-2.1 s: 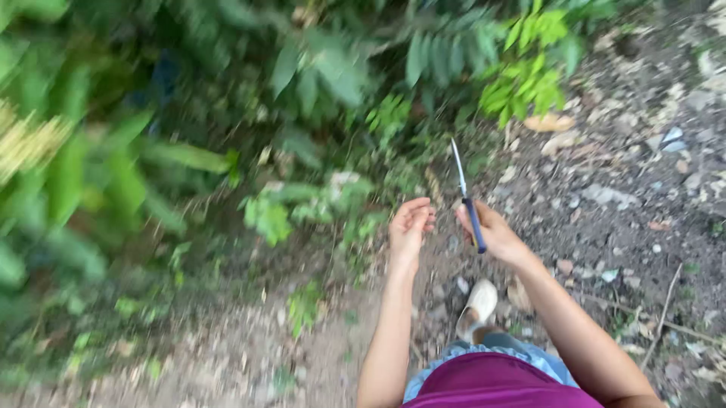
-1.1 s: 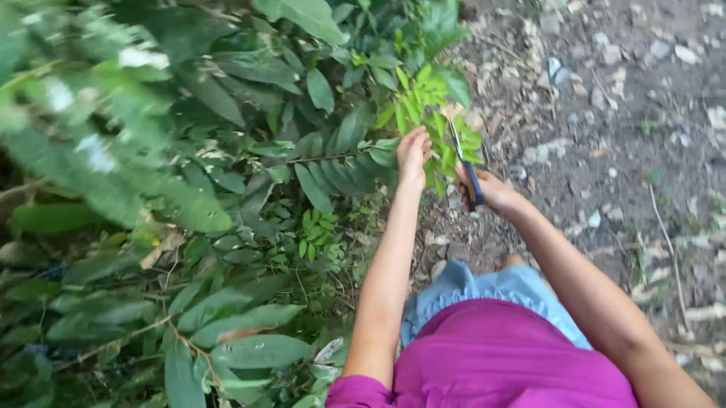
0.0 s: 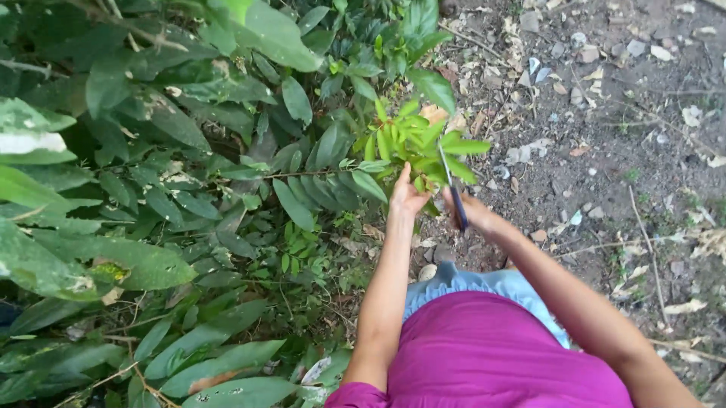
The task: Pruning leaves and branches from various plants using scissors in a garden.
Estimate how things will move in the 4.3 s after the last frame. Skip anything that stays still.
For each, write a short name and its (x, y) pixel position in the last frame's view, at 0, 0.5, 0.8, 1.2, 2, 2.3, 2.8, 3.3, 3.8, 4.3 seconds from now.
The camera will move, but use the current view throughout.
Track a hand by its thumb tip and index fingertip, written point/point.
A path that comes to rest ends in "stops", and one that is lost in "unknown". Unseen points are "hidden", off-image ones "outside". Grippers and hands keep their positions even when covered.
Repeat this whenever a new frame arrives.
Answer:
blue-handled scissors: (451, 188) (466, 192) (447, 178) (469, 170) (464, 171) (456, 201) (473, 179) (444, 189) (464, 208) (431, 202)
light green leafy branch: (415, 145) (412, 136) (406, 136) (407, 145) (395, 148) (409, 147) (399, 152) (399, 149) (404, 145) (397, 140)
left hand: (406, 161)/(418, 164) (402, 155)/(410, 155) (397, 159)/(404, 157) (400, 163)/(406, 159) (397, 174)/(403, 170) (408, 172)/(413, 170) (398, 183)/(406, 181) (397, 183)/(405, 188) (404, 172)/(409, 175) (394, 172)/(403, 175)
right hand: (446, 191)/(446, 210) (467, 186)/(456, 212) (445, 177)/(436, 200) (462, 170)/(457, 186) (455, 175)/(452, 192) (451, 202)/(458, 222) (465, 184)/(469, 199) (438, 200)/(464, 199) (465, 209)/(465, 230) (432, 201)/(426, 227)

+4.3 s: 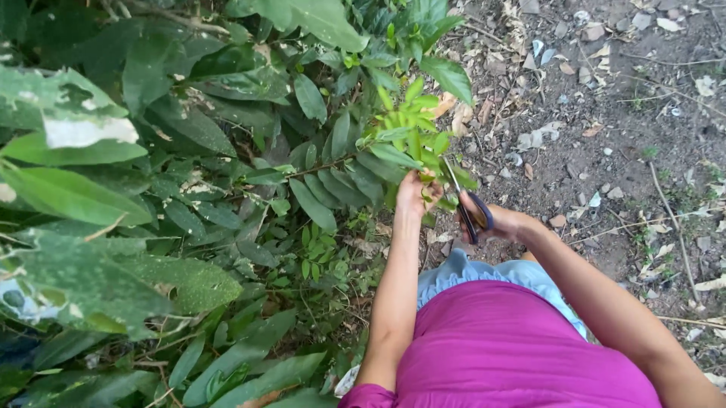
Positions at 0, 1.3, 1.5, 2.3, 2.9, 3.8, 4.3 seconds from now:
blue-handled scissors: (462, 197) (485, 179) (491, 195) (473, 185) (466, 200) (476, 186) (465, 197)
left hand: (416, 169)/(425, 172) (428, 171)/(437, 171) (437, 163)/(439, 164) (434, 159)/(435, 164) (437, 159)/(439, 167) (437, 162)/(441, 169) (441, 169)/(443, 178)
right hand: (464, 196)/(457, 224) (478, 189)/(499, 199) (485, 209)/(502, 214) (465, 193)/(469, 212) (458, 214)/(486, 216) (466, 197)/(480, 210) (458, 209)/(479, 215)

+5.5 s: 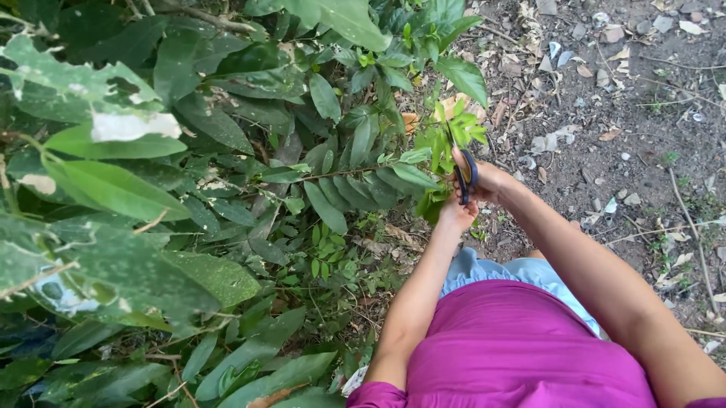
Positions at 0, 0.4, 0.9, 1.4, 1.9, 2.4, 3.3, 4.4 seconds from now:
blue-handled scissors: (458, 159) (468, 164) (472, 181) (464, 155) (468, 182) (463, 176) (459, 191) (435, 197)
light green leafy branch: (445, 145) (446, 146) (439, 146) (439, 154) (435, 157) (435, 162) (431, 142) (431, 142)
left hand: (458, 182)/(463, 188) (463, 187)/(462, 192) (460, 186)/(463, 193) (466, 196)/(463, 204) (464, 187)/(465, 194) (467, 193)/(465, 201) (361, 155)/(382, 139) (385, 152)/(388, 148)
right hand: (457, 149)/(450, 181) (463, 161)/(462, 185) (473, 175)/(464, 207) (456, 151)/(457, 176) (468, 185)/(469, 201) (456, 183)/(472, 198) (462, 204)/(456, 214) (435, 207)/(438, 222)

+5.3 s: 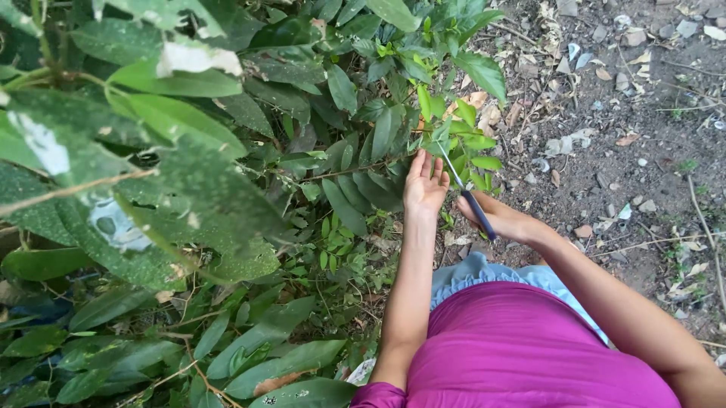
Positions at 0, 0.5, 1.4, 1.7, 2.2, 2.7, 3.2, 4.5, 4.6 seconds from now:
blue-handled scissors: (465, 193) (482, 181) (466, 197) (443, 194) (510, 188) (535, 191) (531, 193) (542, 189) (558, 188)
left hand: (419, 154)/(421, 153) (416, 155)/(419, 155) (419, 156)/(423, 160) (415, 162)/(422, 164) (470, 174)/(464, 164) (467, 134)/(434, 142) (463, 138)/(459, 140) (456, 162)/(458, 163) (455, 162)/(457, 162)
right hand: (460, 203)/(463, 213) (477, 193)/(481, 194) (461, 209)/(474, 212) (439, 212)/(457, 215) (504, 194)/(510, 205) (527, 203)/(542, 212) (531, 206)/(537, 220) (534, 196)/(527, 210) (553, 191)/(541, 208)

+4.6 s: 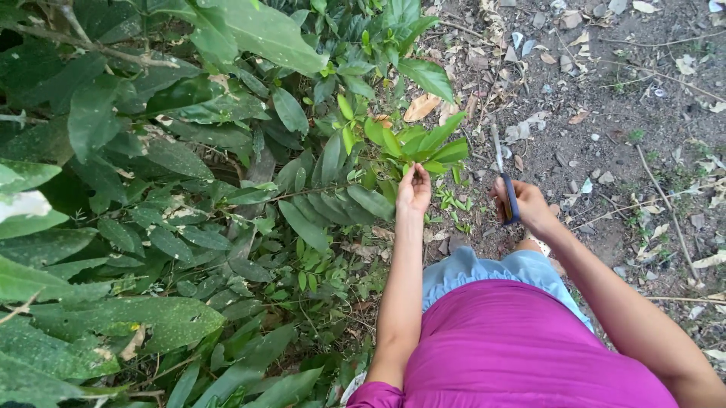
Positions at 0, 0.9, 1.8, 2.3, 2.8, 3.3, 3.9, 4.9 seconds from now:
blue-handled scissors: (505, 178) (473, 180) (473, 186) (465, 198) (461, 189) (459, 203) (480, 187) (486, 193)
light green leafy branch: (411, 145) (403, 151) (397, 150) (410, 149) (398, 152) (407, 150) (398, 153) (392, 150)
right hand: (499, 182)/(493, 198) (466, 190)/(478, 207) (467, 196)/(478, 210) (463, 209)/(466, 222) (456, 200)/(467, 210) (452, 217)/(461, 219) (475, 196)/(474, 207) (496, 186)/(477, 212)

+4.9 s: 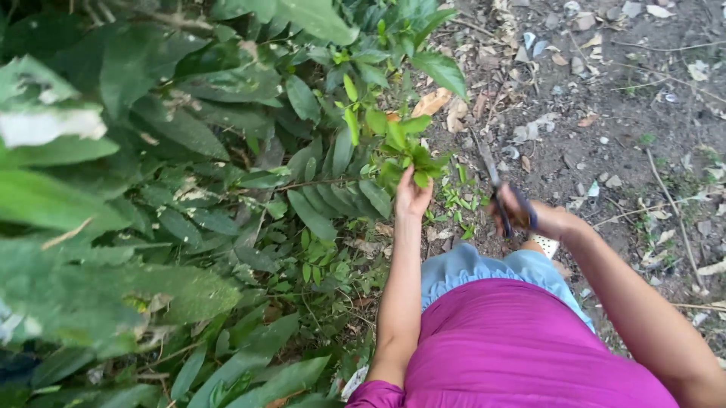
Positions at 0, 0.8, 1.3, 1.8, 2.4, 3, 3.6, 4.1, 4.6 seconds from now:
blue-handled scissors: (499, 190) (457, 199) (477, 216) (457, 203) (487, 180) (543, 122) (492, 154) (442, 190) (431, 229)
light green leafy branch: (404, 145) (403, 148) (405, 150) (405, 150) (419, 142) (402, 133) stops
left hand: (411, 167)/(416, 162) (411, 171)/(414, 171) (404, 172)/(409, 173) (405, 175)/(412, 174) (439, 160)/(443, 159) (481, 117)/(482, 112) (404, 153)/(383, 155) (351, 171)/(359, 168) (373, 182)/(371, 183)
right hand: (511, 183)/(489, 209) (453, 213)/(461, 216) (476, 227)/(482, 214) (452, 215)/(466, 224) (484, 192)/(488, 203) (541, 133)/(536, 152) (502, 154)/(497, 173) (447, 207)/(459, 210) (438, 231)/(433, 258)

